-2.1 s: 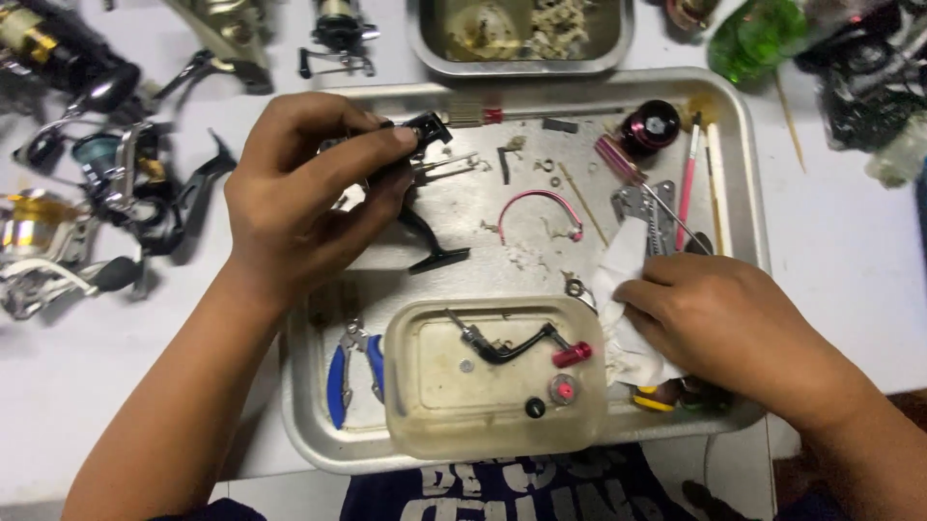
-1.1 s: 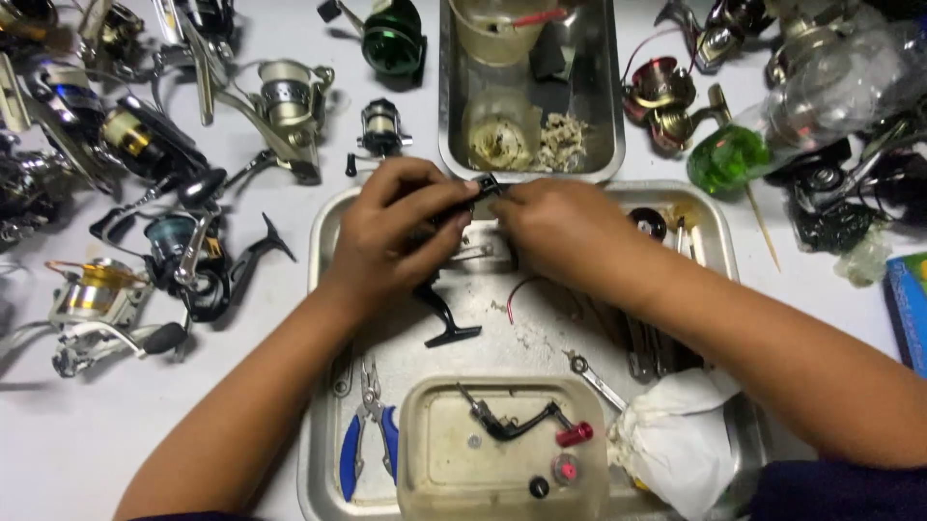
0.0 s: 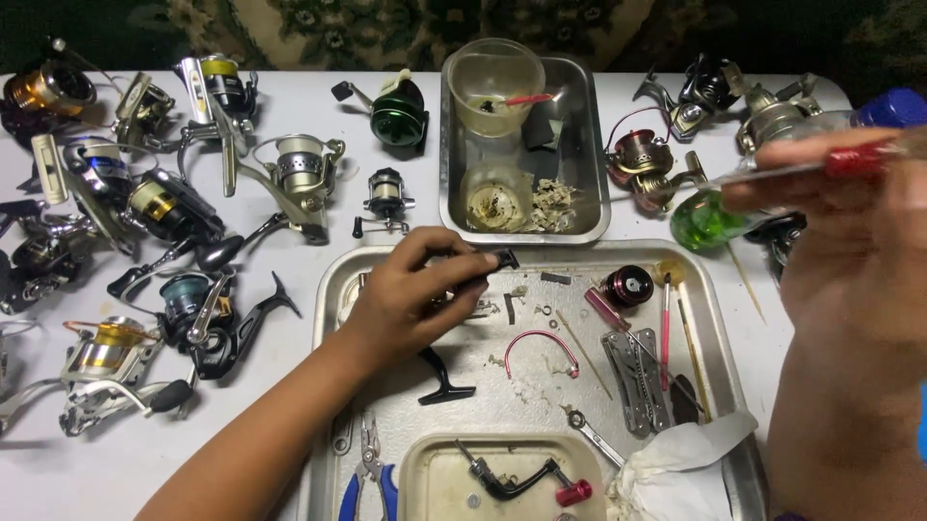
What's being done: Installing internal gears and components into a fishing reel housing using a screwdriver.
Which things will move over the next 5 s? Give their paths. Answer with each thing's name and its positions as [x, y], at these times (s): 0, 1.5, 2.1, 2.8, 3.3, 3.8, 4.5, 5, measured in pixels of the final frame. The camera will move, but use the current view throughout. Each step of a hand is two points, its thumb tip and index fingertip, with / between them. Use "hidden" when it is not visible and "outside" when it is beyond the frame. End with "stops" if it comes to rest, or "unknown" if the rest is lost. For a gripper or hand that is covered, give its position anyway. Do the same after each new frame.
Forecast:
black reel rotor: [466, 272] [464, 287] [463, 290] [465, 292] [463, 289] [465, 289] [461, 286] [458, 286]
long screwdriver with clear handle and red collar: [852, 161] [625, 258] [612, 263] [618, 276] [608, 265] [614, 258] [664, 285] hidden
left hand: [478, 289]/[490, 259] [484, 302]/[494, 276] [487, 307]/[497, 280] [489, 308]/[497, 279] [486, 306]/[495, 275] [485, 305]/[496, 273] [481, 301]/[487, 270] [479, 300]/[488, 267]
right hand: [900, 174]/[815, 148] [651, 261]/[671, 216] [655, 275]/[716, 211] [638, 268]/[702, 235] [679, 269]/[697, 207] [634, 255]/[681, 218] [528, 298]/[525, 267] [634, 216]/[613, 227]

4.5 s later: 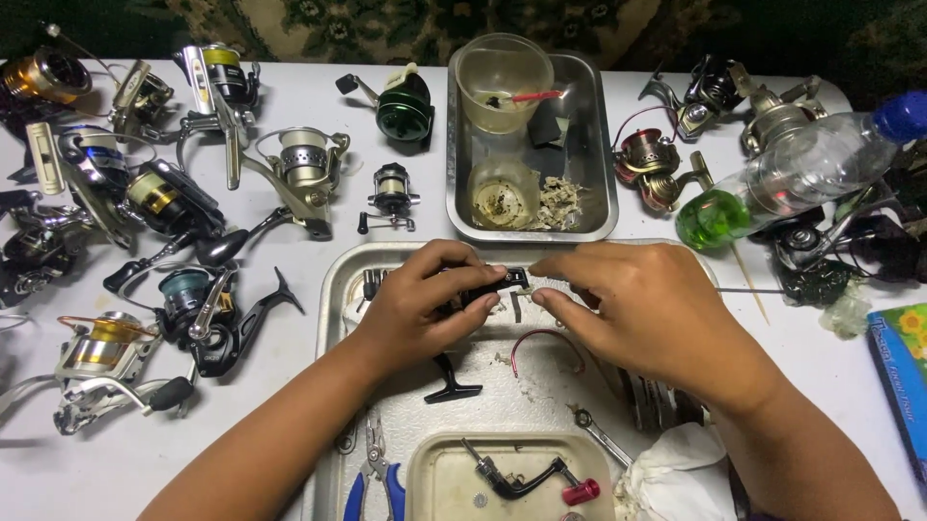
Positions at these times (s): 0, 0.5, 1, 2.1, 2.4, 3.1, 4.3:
black reel rotor: [474, 285] [470, 286] [475, 271] [478, 297] stops
long screwdriver with clear handle and red collar: [681, 287] hidden hidden [731, 218] [801, 264] [670, 275] [635, 265]
left hand: [493, 301]/[500, 270] [491, 299]/[501, 267] [491, 282]/[501, 246] [505, 307]/[510, 279] [503, 306]/[510, 279] [506, 312]/[515, 285] [505, 308]/[508, 287]
right hand: [542, 298]/[538, 267] [649, 217]/[627, 227] [627, 239]/[629, 219] [676, 244]/[633, 188] outside/[877, 150] [738, 258]/[762, 227] [706, 250]/[733, 203]

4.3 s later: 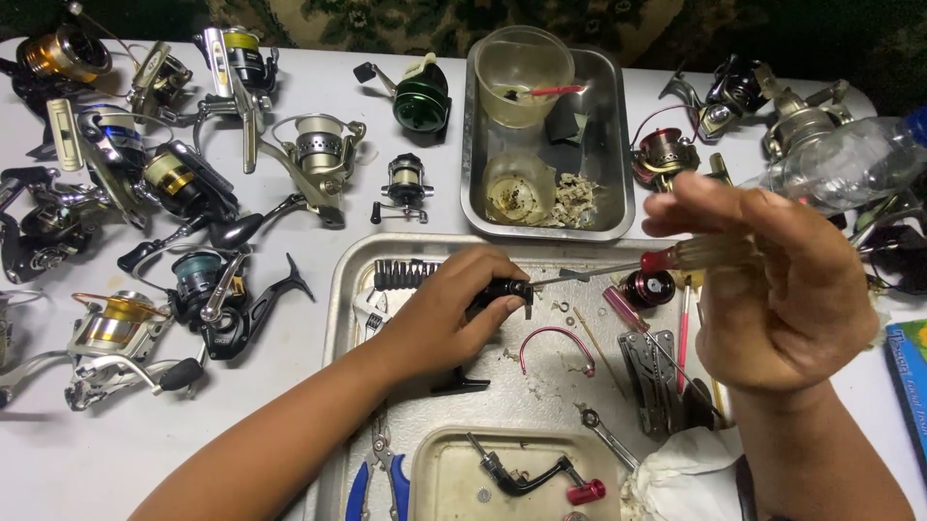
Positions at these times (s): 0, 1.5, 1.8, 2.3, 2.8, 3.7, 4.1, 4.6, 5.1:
long screwdriver with clear handle and red collar: [655, 262] [666, 272] [662, 280] [656, 269] [654, 274] [662, 275] [653, 281] [649, 281] [647, 286]
right hand: [729, 250]/[764, 201] [719, 264]/[767, 228] [689, 281]/[759, 245] [716, 258]/[736, 234] [721, 283]/[779, 216] [719, 283]/[778, 193] [710, 294]/[739, 239] [683, 279]/[718, 229] [657, 307]/[690, 284]

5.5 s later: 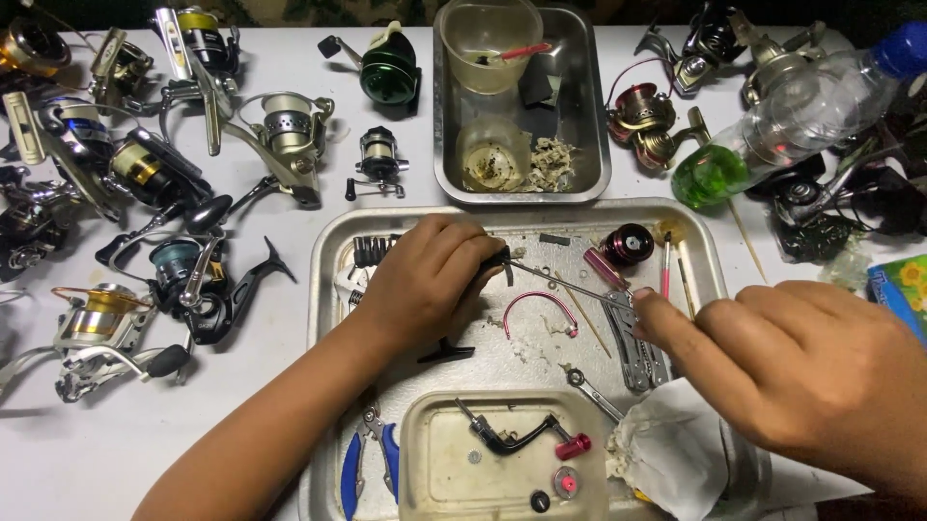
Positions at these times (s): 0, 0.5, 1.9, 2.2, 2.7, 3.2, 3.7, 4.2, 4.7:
black reel rotor: [475, 263] [468, 261] [443, 248] [442, 254] [495, 275] [510, 306] [512, 313] [510, 300] [503, 308]
long screwdriver with clear handle and red collar: [652, 314] [652, 315] [709, 377] [701, 385] [694, 362] [684, 353] [673, 344] [662, 335] [657, 337]
left hand: [485, 281]/[494, 244] [473, 264]/[487, 236] [441, 209]/[447, 202] [438, 213]/[454, 204] [514, 296]/[521, 261] [524, 333]/[529, 287] [528, 344]/[543, 296] [523, 298]/[538, 275] [514, 285]/[533, 279]
right hand: [682, 319]/[654, 302] [640, 327]/[655, 312] [709, 388]/[692, 372] [698, 403]/[683, 375] [655, 359]/[646, 325] [562, 324]/[564, 314] [573, 316]/[553, 300] [563, 314]/[564, 296] [563, 313]/[553, 307]

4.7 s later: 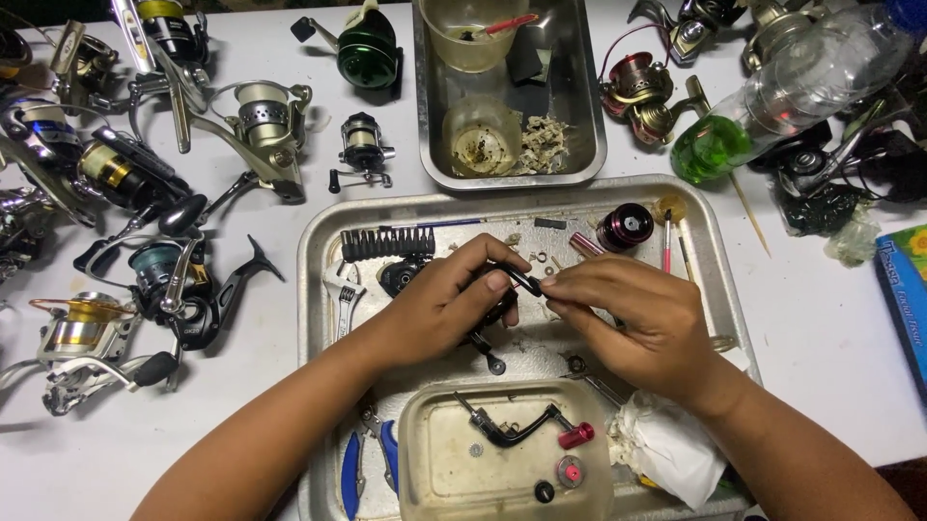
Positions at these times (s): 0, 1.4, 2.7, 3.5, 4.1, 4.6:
black reel rotor: [492, 300] [502, 286] [474, 262] [462, 266] [459, 266] [452, 259]
long screwdriver with clear handle and red collar: [655, 321] [658, 322] [678, 356] [678, 356] [678, 356] [688, 349]
small screwdriver with pink handle: [605, 266] [605, 266] [605, 266] [600, 277] [597, 283] [589, 300]
left hand: [503, 274]/[524, 267] [520, 319]/[516, 261] [496, 271]/[496, 239] [493, 274]/[487, 251] [495, 273]/[492, 250] [484, 262]/[472, 242]
right hand: [555, 302]/[544, 296] [563, 291]/[553, 276] [712, 241]/[712, 236] [595, 253]/[588, 246] [587, 275]/[583, 261] [707, 335]/[691, 319]

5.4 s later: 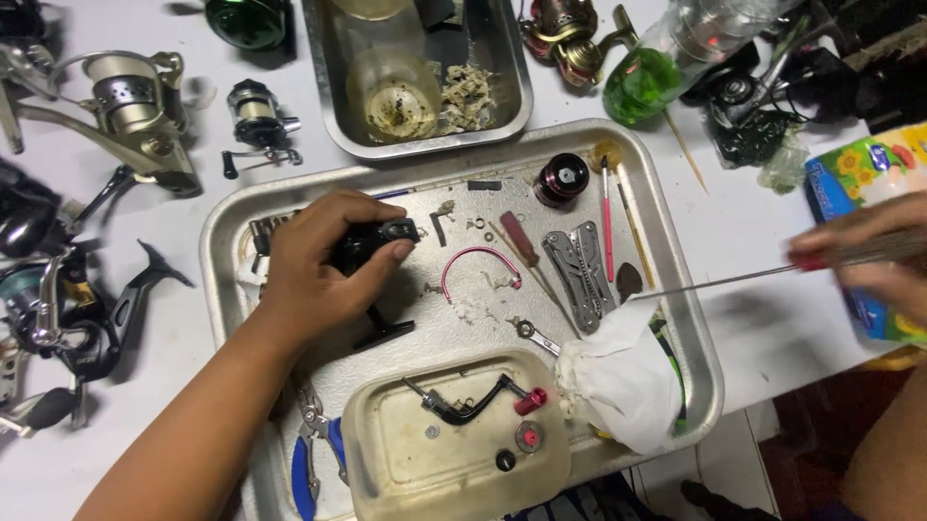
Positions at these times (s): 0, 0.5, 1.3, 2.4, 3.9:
black reel rotor: [369, 243] [376, 254] [375, 257] [369, 252] [379, 261]
long screwdriver with clear handle and red collar: [808, 262] [669, 174] [520, 172] [529, 278] [525, 218]
left hand: [407, 246]/[395, 219] [416, 261]/[409, 230] [416, 264]/[412, 228] [410, 257]/[403, 226] [422, 275]/[415, 239]
right hand: [840, 273]/[804, 241] [703, 148]/[690, 105] [576, 148]/[610, 101] [566, 298]/[600, 249] [564, 204]/[627, 159]

